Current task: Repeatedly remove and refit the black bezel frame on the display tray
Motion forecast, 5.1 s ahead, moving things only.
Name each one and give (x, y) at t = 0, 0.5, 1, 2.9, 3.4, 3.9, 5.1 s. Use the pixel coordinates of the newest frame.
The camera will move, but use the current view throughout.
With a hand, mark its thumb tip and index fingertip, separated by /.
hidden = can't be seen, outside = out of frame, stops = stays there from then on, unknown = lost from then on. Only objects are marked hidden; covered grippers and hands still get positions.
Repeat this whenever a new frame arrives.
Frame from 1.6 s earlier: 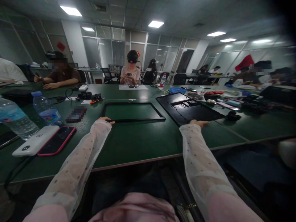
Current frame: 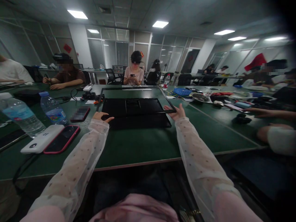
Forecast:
black rectangular bezel frame: (136, 102) (134, 108) (133, 112) (132, 111) stops
left hand: (113, 117)/(108, 115) (113, 126)/(110, 123) (112, 128)/(109, 125) unknown
right hand: (175, 101)/(170, 105) (166, 113)/(167, 108) (164, 115)/(164, 111) (163, 114)/(164, 112) unknown

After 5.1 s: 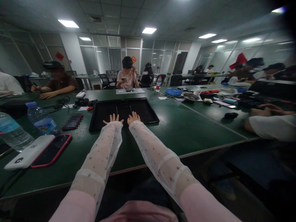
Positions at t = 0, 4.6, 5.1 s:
black rectangular bezel frame: (123, 113) (129, 104) (126, 112)
right hand: (128, 118)/(129, 115) (161, 110)/(166, 102) (156, 116)/(157, 109)

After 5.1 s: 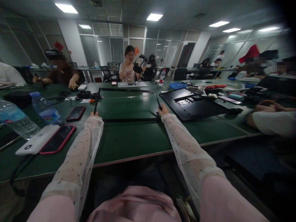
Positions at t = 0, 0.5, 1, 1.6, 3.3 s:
black rectangular bezel frame: (128, 105) (127, 103) (129, 94) (129, 93) (133, 109)

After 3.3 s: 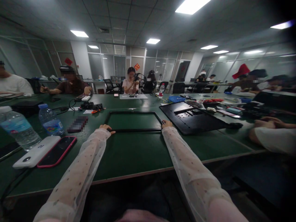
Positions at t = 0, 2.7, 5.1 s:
black rectangular bezel frame: (134, 121) (130, 105) (130, 119)
black plastic display tray: (191, 117) (134, 119) (130, 119)
left hand: (114, 132)/(111, 130) (106, 121)/(102, 121) unknown

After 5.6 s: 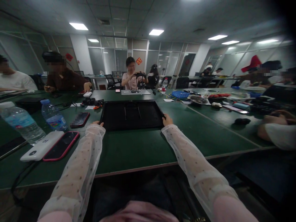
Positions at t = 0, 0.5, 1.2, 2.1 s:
right hand: (163, 118)/(162, 114) (160, 118)/(161, 114) (134, 119)/(139, 114) (142, 118)/(146, 112)

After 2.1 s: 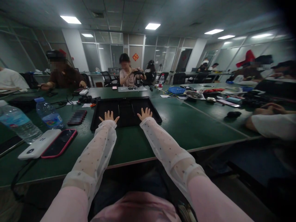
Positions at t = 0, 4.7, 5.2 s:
black rectangular bezel frame: (125, 112) (129, 117) (129, 117)
right hand: (138, 114)/(143, 109) (157, 115)/(156, 111) (159, 119)/(160, 118)

